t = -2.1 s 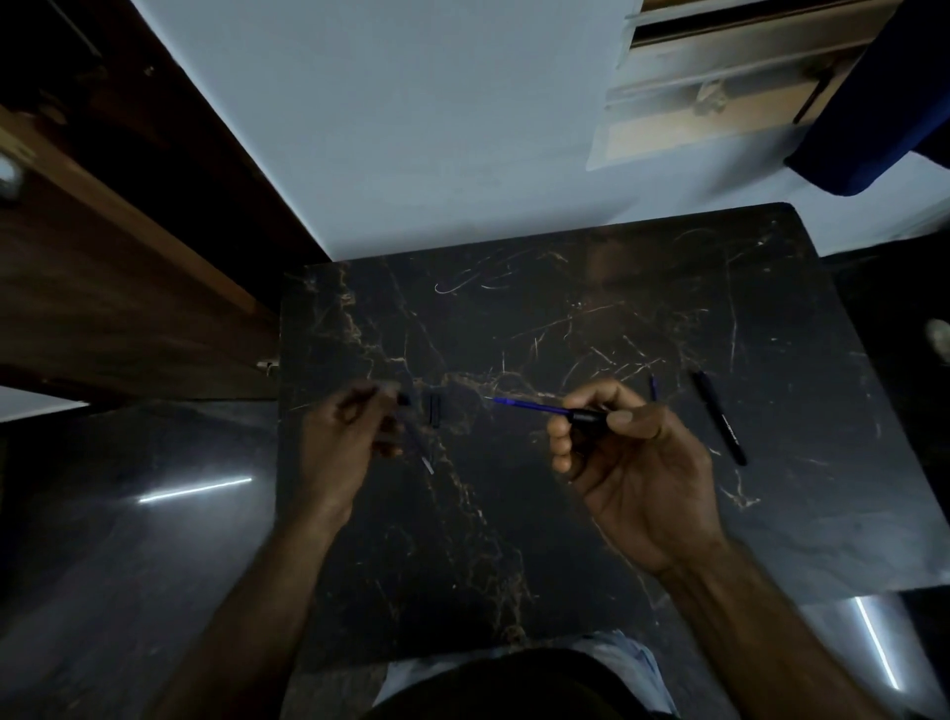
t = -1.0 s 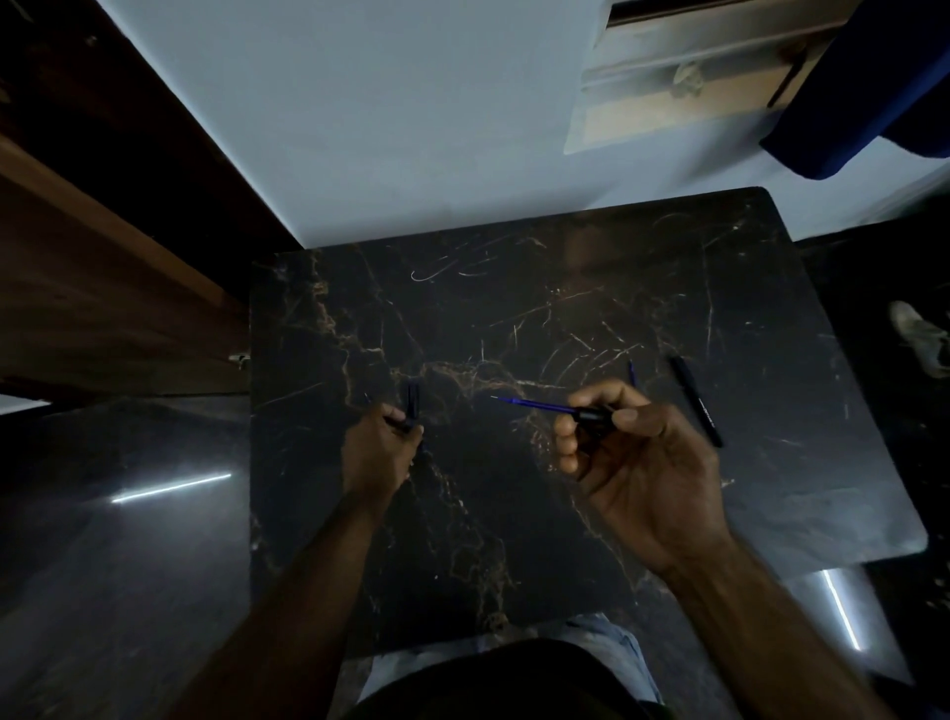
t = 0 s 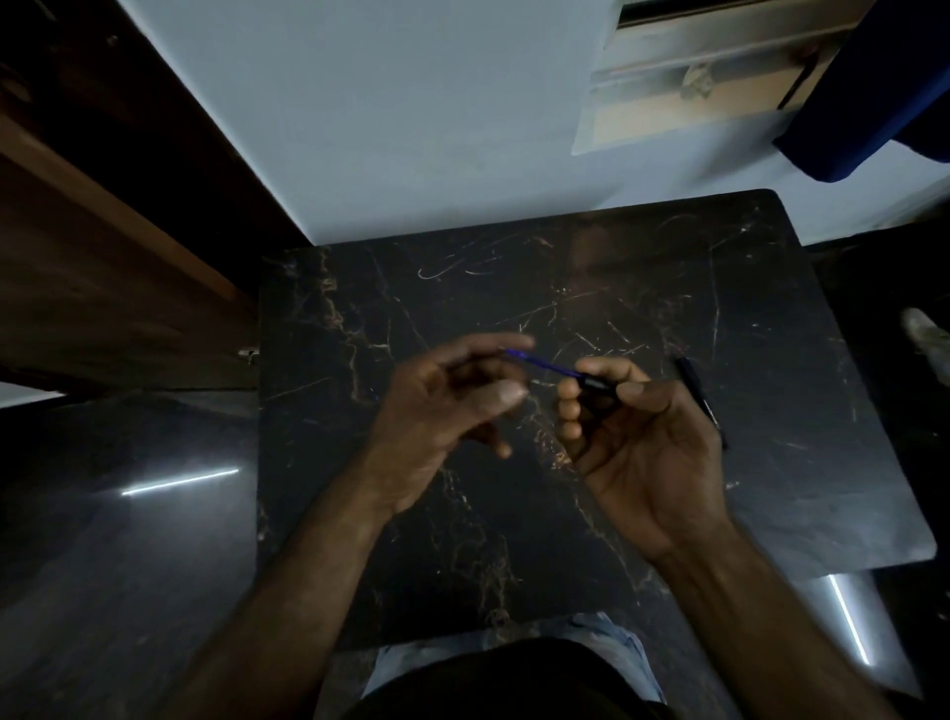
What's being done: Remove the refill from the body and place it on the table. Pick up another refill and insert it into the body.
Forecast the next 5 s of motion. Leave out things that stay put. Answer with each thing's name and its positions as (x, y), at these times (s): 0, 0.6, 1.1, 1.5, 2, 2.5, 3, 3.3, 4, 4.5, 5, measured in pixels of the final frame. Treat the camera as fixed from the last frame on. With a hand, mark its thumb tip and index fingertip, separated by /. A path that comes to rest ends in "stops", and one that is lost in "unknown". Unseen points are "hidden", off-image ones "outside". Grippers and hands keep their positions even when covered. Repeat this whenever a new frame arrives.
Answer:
black pen body: (620, 393) (605, 406) (641, 421) (657, 412) (683, 408) (686, 416) (724, 360) (761, 341) (701, 346) (702, 367) (735, 406)
blue pen refill: (564, 371) (420, 383) (467, 418) stops
blue pen refill: (397, 421) (397, 421) (397, 421) (397, 421) (397, 421) (388, 439) hidden hidden (790, 330) (725, 362) (718, 409)
left hand: (513, 387)/(521, 346) (397, 346)/(399, 363) (475, 393)/(466, 409) (476, 394)/(464, 404) (389, 379)/(372, 399) (394, 414)/(375, 425) (424, 255)/(425, 264) (475, 237)/(476, 242) (590, 318)/(596, 320) (416, 406)/(413, 407) (437, 424)/(419, 445)
right hand: (616, 393)/(576, 373) (603, 404)/(564, 387) (640, 420)/(600, 405) (661, 412)/(617, 395) (686, 408)/(651, 392) (661, 407)/(652, 421) (692, 362)/(671, 340) (738, 339)/(693, 312) (679, 346)/(637, 323) (671, 356)/(680, 379) (702, 402)/(696, 412)

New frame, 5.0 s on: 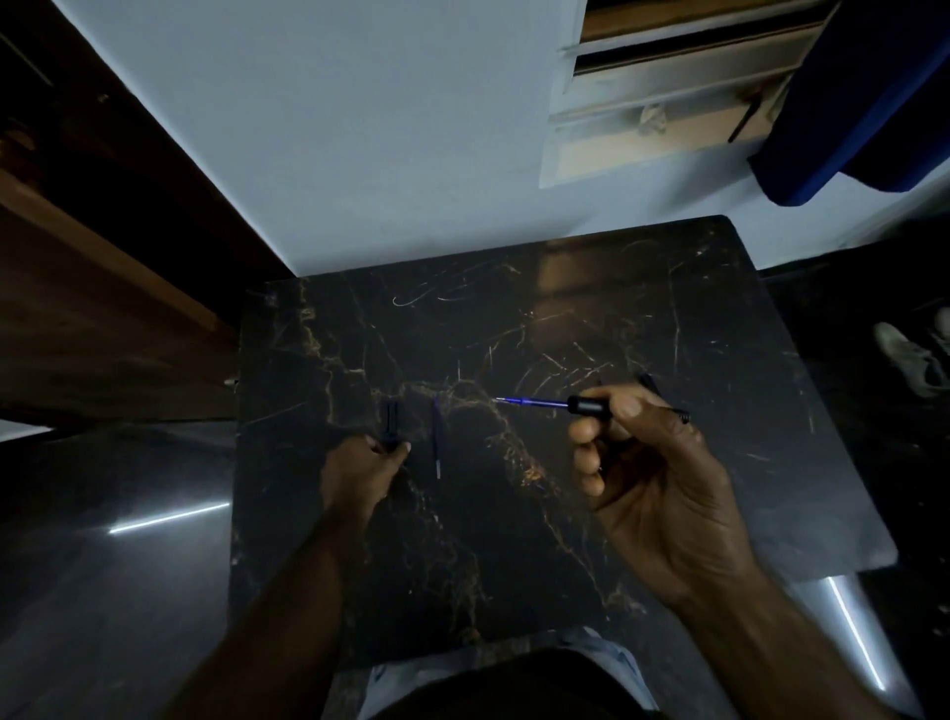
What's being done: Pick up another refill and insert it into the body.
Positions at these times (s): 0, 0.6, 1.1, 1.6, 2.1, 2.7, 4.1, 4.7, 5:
black pen body: (628, 410) (681, 365) (712, 362) (712, 371) (683, 360) (604, 359) (503, 310) (494, 338) (479, 341)
blue pen refill: (561, 405) (598, 347) (636, 346) hidden hidden hidden hidden hidden hidden
blue-tipped pen grip section: (390, 445) (445, 325) (471, 319) (549, 359) (552, 382) (487, 378) (368, 332) (359, 352) (350, 346)
left hand: (408, 445)/(390, 466) (452, 340)/(457, 321) (497, 331)/(488, 308) (563, 375)/(566, 343) (565, 391)/(571, 356) (500, 384)/(499, 356) (384, 339)/(383, 309) (374, 352)/(379, 323) (364, 346)/(374, 331)
right hand: (603, 407)/(593, 416) (648, 362)/(629, 361) (669, 355)/(646, 355) (672, 363)/(637, 348) (665, 328)/(623, 383) (615, 328)/(612, 378) (534, 276)/(518, 320) (496, 323)/(501, 350) (480, 322)/(487, 372)

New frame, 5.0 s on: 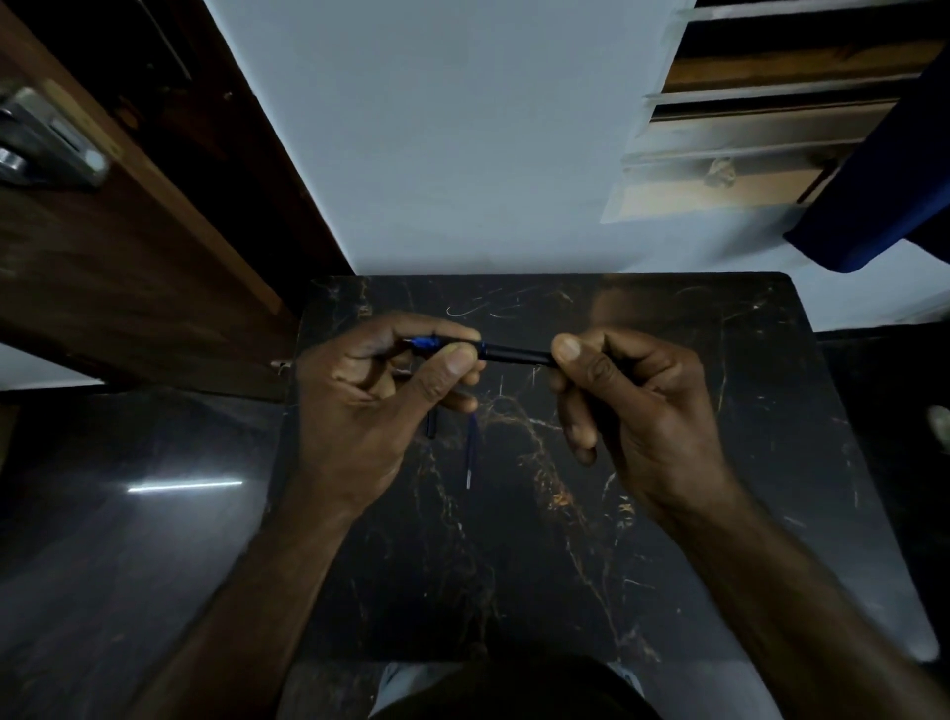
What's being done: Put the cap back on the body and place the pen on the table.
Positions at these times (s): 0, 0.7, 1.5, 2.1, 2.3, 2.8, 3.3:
black pen body: (558, 359) (582, 428) (583, 389) (592, 406) (562, 394) (441, 463) (440, 462)
blue-tipped pen grip section: (442, 346) (519, 391) (497, 337) (505, 358) (484, 345) hidden hidden
dark blue pen cap: (432, 423) (428, 418) (433, 299) (469, 337) (447, 322) (430, 414) (442, 417)
left hand: (458, 348)/(466, 336) (434, 427)/(426, 411) (436, 312)/(448, 299) (485, 358)/(488, 340) (463, 343)/(471, 326) (436, 421)/(433, 422) (453, 430)/(437, 425)
right hand: (564, 342)/(560, 390) (583, 433)/(580, 436) (589, 394)/(591, 386) (596, 409)/(600, 398) (563, 401)/(565, 385) (523, 507)/(526, 488) (535, 549)/(535, 537)

